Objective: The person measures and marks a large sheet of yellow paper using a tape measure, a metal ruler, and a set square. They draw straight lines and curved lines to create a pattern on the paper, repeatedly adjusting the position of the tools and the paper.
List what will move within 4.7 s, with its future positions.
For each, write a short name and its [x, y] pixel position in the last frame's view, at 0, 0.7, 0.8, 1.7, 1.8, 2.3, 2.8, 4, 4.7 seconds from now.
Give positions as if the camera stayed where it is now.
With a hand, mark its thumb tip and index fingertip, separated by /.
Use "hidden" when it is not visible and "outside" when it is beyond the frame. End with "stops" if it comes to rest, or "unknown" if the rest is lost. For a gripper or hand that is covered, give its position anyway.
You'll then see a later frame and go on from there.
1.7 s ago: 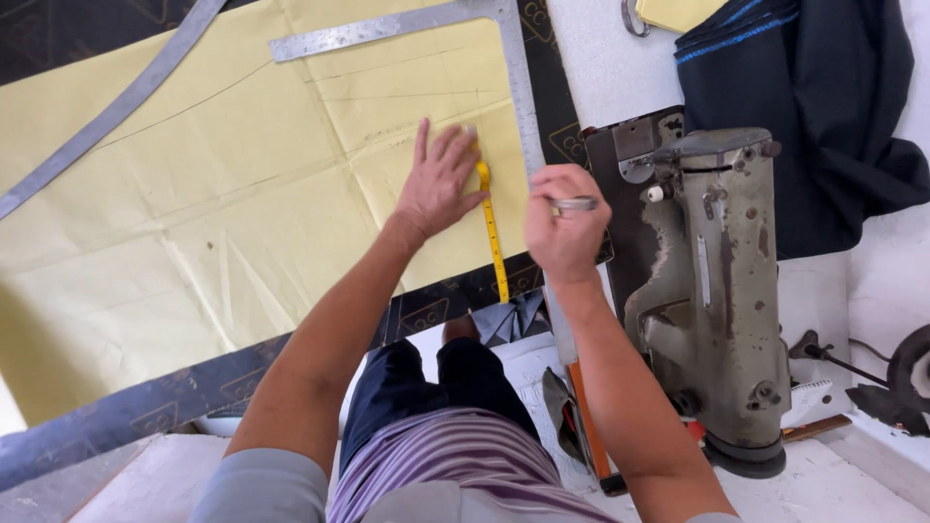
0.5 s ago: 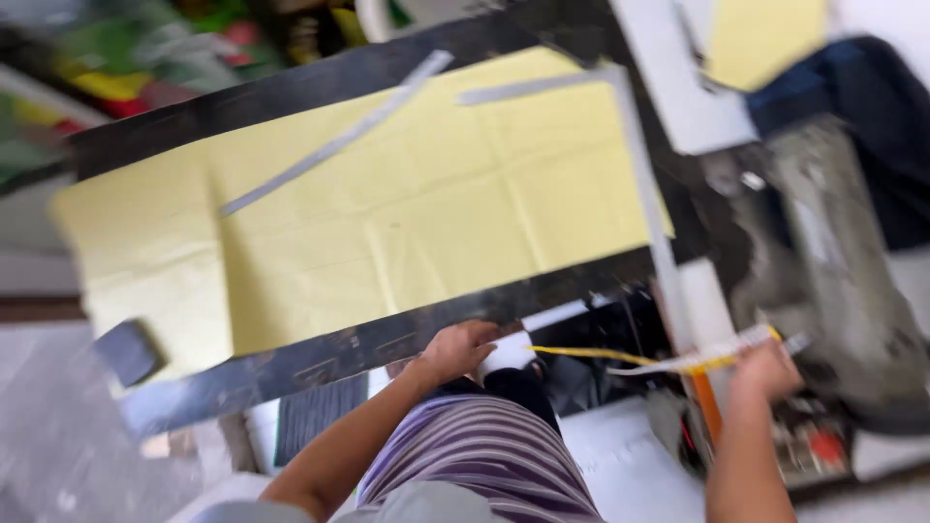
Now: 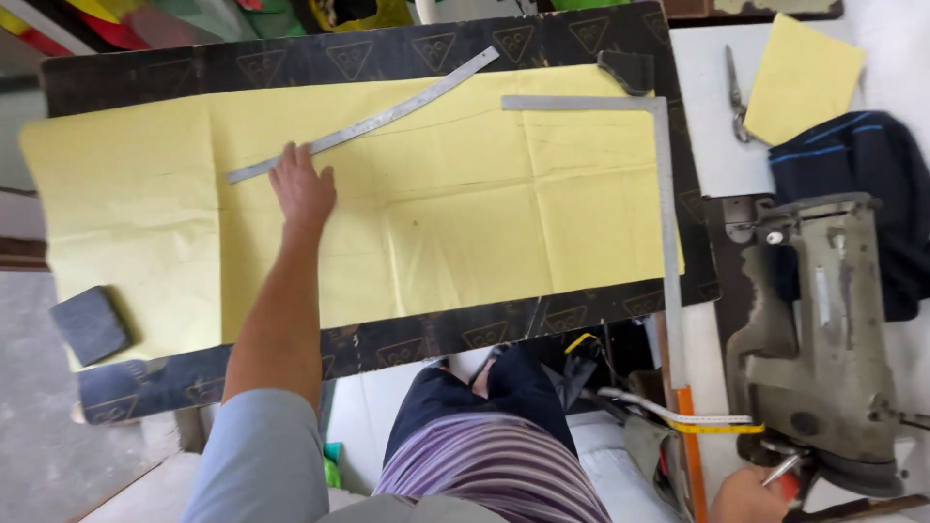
curved metal ruler: [369, 123] [446, 257] [457, 270] [452, 268] [454, 267] [457, 266] [458, 264] [493, 278] [518, 269]
silver pen: [782, 469] [657, 178] [614, 198] [582, 193] [551, 189] [414, 232] [419, 240] [672, 186] [648, 184]
left hand: [328, 173]/[306, 148] [392, 257]/[398, 254] [401, 275]/[402, 259] [490, 259]/[428, 263] [492, 259]/[429, 263] [493, 261]/[429, 261] [495, 259]/[430, 260] [522, 274]/[530, 279] [581, 255]/[519, 264]
right hand: [765, 467]/[763, 473] [653, 202]/[649, 193] [617, 209]/[611, 203] [573, 203]/[567, 214] [539, 207]/[533, 212] [401, 245]/[392, 242] [408, 252]/[402, 255] [656, 194]/[642, 204] [637, 205]/[626, 208]

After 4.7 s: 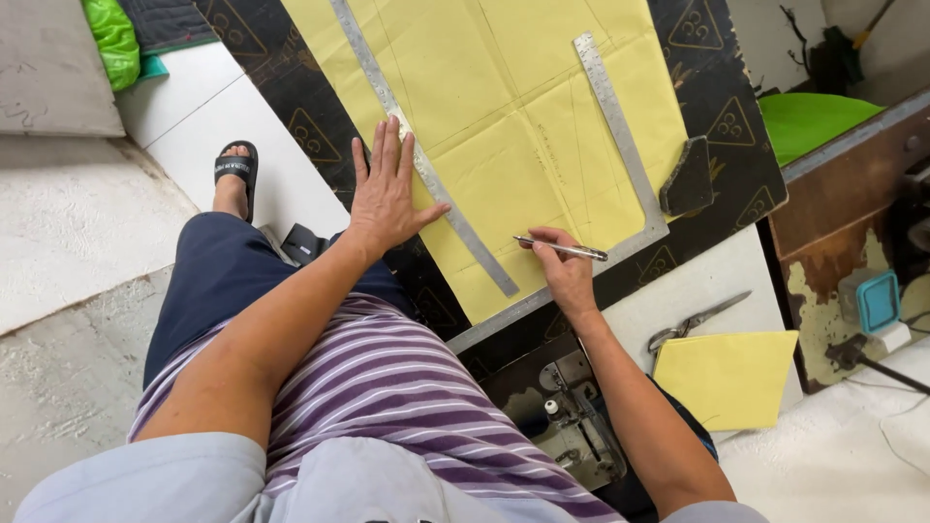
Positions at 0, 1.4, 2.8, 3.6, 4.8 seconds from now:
curved metal ruler: [411, 145] [416, 144] [407, 122] [412, 134] [392, 147]
silver pen: [562, 247] [493, 191] [416, 39] [455, 143] [509, 273]
left hand: [454, 208]/[411, 136] [462, 211]/[416, 129] [432, 186]/[406, 104] [440, 190]/[405, 108] [436, 232]/[399, 150]
right hand: [533, 245]/[527, 236] [467, 207]/[469, 209] [393, 43]/[391, 43] [428, 143]/[424, 140] [478, 273]/[474, 267]

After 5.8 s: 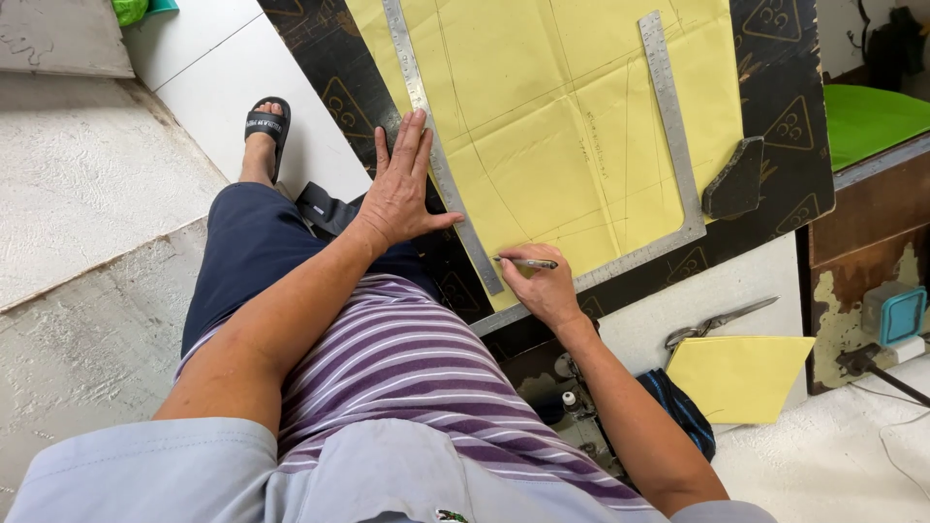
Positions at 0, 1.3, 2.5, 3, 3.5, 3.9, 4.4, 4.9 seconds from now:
curved metal ruler: [429, 131] [389, 114] [581, 340] stops
yellow tape measure: hidden hidden hidden [348, 409] [407, 295] [443, 200] [428, 160] [501, 171]
silver pen: [527, 261] [464, 246] [338, 436] [332, 374] [324, 295] [365, 293] [435, 335] [476, 334]
left hand: [467, 220]/[432, 129] [404, 109]/[409, 96] [354, 276]/[361, 277] [380, 322]/[382, 303] [572, 284]/[570, 296] [601, 146]/[601, 160] [480, 167]/[496, 150] [493, 174]/[494, 161]
right hand: [499, 261]/[497, 257] [453, 267]/[470, 258] [353, 415]/[351, 410] [366, 417]/[356, 409] [332, 277]/[311, 281] [357, 288]/[353, 277] [461, 325]/[449, 290] [494, 307]/[496, 287]

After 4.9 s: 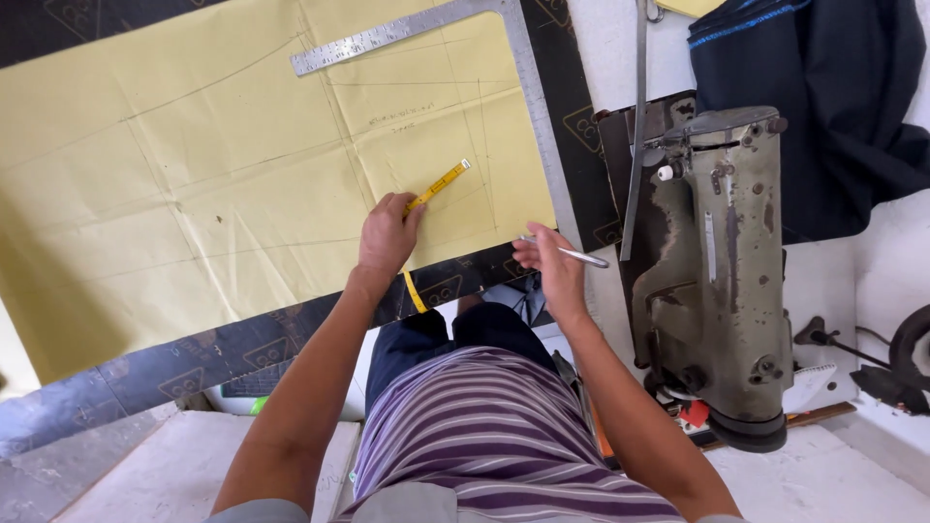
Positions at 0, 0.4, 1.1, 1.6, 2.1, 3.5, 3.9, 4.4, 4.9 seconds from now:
curved metal ruler: [639, 113] [639, 113] [639, 113] [639, 113] [639, 113] [639, 113] [639, 113] [626, 72] [565, 68]
yellow tape measure: [417, 203] [431, 188] [415, 204] [389, 218] [398, 215] [437, 279] [580, 342] [609, 378] [593, 376]
silver pen: [570, 253] [478, 220] [476, 210] [468, 205] [421, 222] [572, 404] [666, 357] [641, 397] [626, 429]
left hand: [425, 205]/[417, 200] [428, 186]/[422, 195] [412, 209]/[401, 216] [387, 226]/[376, 232] [388, 226]/[376, 234] [352, 203]/[356, 215] [468, 313]/[473, 299] [637, 192]/[607, 193] [504, 182]/[511, 181]
right hand: [544, 231]/[530, 221] [474, 212]/[462, 200] [470, 208]/[461, 188] [457, 192]/[449, 184] [386, 226]/[381, 223] [525, 393]/[515, 394] [647, 336]/[650, 332] [632, 392]/[615, 392] [626, 414]/[610, 413]

